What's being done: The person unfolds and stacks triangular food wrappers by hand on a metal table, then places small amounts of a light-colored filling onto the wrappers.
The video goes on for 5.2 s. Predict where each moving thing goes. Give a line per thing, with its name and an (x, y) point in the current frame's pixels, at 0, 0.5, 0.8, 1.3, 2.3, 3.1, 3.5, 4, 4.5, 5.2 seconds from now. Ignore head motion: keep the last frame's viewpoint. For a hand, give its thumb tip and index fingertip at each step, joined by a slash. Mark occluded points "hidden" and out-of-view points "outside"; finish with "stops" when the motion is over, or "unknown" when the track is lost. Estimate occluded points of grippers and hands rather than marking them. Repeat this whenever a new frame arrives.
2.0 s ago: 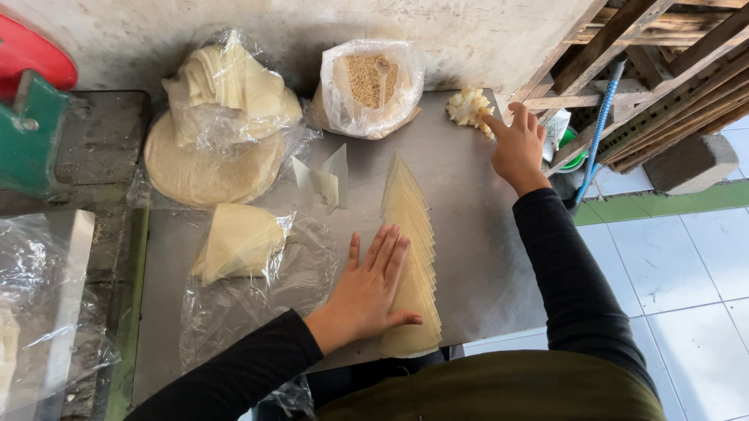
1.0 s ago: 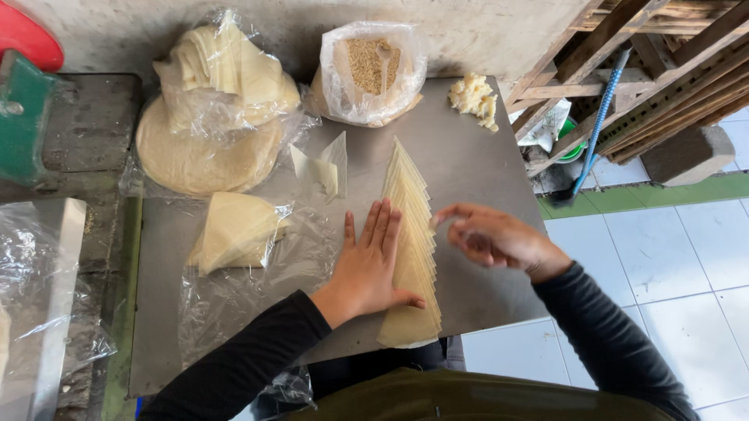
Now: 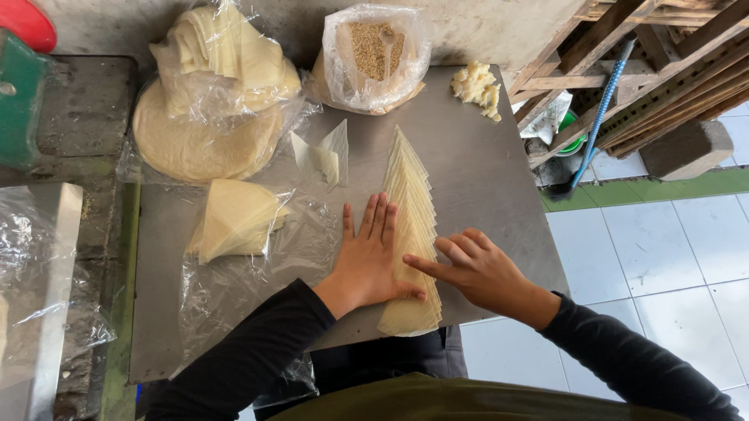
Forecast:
right hand: (447, 266)/(407, 260) (444, 246)/(410, 245) (450, 208)/(407, 219) (446, 165)/(404, 165) (529, 130)/(501, 108) (447, 189)/(409, 191) (443, 162)/(404, 163) (453, 129)/(404, 120) (528, 121)/(494, 92) (456, 175)/(406, 166)

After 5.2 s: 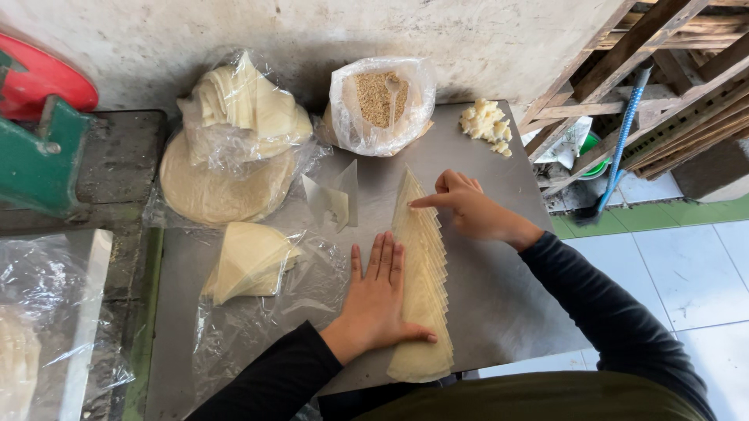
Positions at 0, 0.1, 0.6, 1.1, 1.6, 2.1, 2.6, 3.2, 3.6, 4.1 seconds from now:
left hand: (436, 344)/(393, 243) (436, 343)/(393, 243) (435, 343)/(393, 244) (436, 340)/(393, 243) (436, 340)/(392, 242) (437, 338)/(394, 242) (438, 339)/(394, 242) (435, 342)/(394, 240) (413, 362)/(397, 249) (409, 363)/(400, 252)
right hand: (463, 215)/(413, 207) (461, 213)/(412, 203) (449, 200)/(410, 199) (453, 155)/(410, 148) (449, 180)/(412, 159) (445, 190)/(402, 182) (452, 195)/(418, 177) (474, 268)/(446, 226) (466, 350)/(425, 332) (463, 386)/(418, 338)

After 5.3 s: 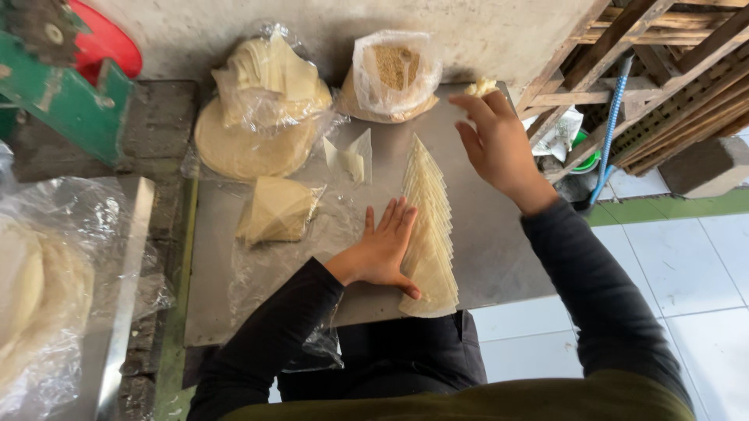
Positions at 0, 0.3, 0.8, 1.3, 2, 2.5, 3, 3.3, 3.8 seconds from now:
small clear plastic spoon: (406, 68) (410, 71) (417, 76) (420, 58) (415, 62) (422, 68) (425, 65) (426, 65) (458, 101)
left hand: (418, 299)/(409, 207) (425, 243)/(411, 191) (418, 227)/(410, 192) (417, 230)/(411, 195) (418, 229)/(412, 195) (419, 230)/(413, 195) (420, 231)/(415, 196) (419, 233)/(414, 198) (410, 231)/(407, 197)
right hand: (459, 126)/(452, 100) (418, 94)/(403, 81) (419, 78)/(419, 71) (435, 50)/(428, 49) (445, 53)/(432, 62) (455, 60)/(438, 65) (464, 62)/(448, 65) (467, 61)/(451, 65) (518, 104)/(506, 107)

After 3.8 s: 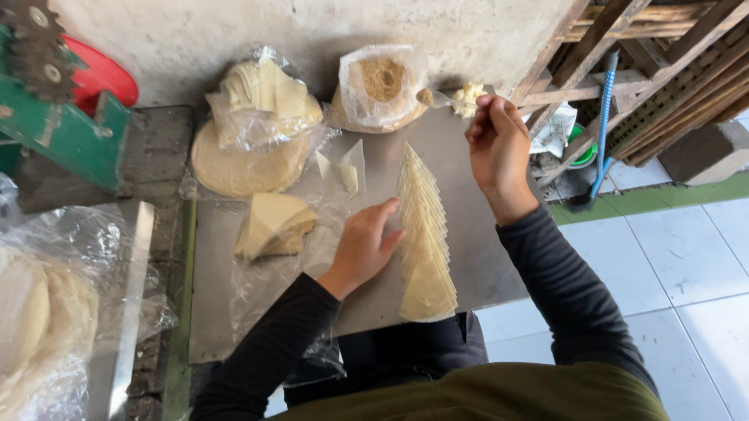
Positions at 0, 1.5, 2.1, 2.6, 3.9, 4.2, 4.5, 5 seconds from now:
small clear plastic spoon: (442, 101) (440, 282) (442, 285) (450, 284) (424, 94) hidden hidden hidden
left hand: (402, 232)/(396, 199) (409, 306)/(395, 272) (407, 302)/(392, 270) (409, 295)/(408, 266) (408, 310)/(391, 275) (407, 309)/(389, 274) (406, 305)/(386, 271) (419, 305)/(410, 272)
right hand: (499, 100)/(487, 104) (478, 279)/(460, 279) (480, 283)/(464, 286) (490, 285)/(474, 288) (463, 92)/(447, 91) (412, 70)/(446, 39) (463, 253)/(476, 234) (456, 309)/(456, 295)

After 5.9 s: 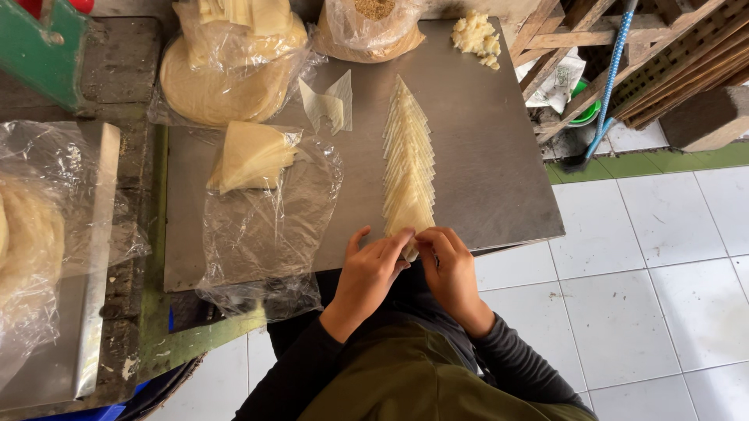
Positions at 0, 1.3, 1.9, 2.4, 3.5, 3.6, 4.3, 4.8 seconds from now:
triangular pastry wrapper: (410, 218) (411, 212) (411, 209) (409, 207) (409, 201) (409, 199) (408, 198) (410, 204)
left hand: (408, 262)/(410, 230) (403, 237)/(412, 211) (406, 230)/(410, 207) (404, 224)/(400, 200) (401, 216)/(400, 202) (400, 212)/(397, 198) (406, 212)/(399, 194) (406, 219)/(402, 201)
right hand: (422, 243)/(422, 237) (420, 245)/(421, 235) (416, 230)/(418, 225) (416, 225)/(421, 224) (417, 214)/(418, 210) (414, 213)/(421, 210) (413, 213)/(417, 208) (415, 219)/(418, 215)

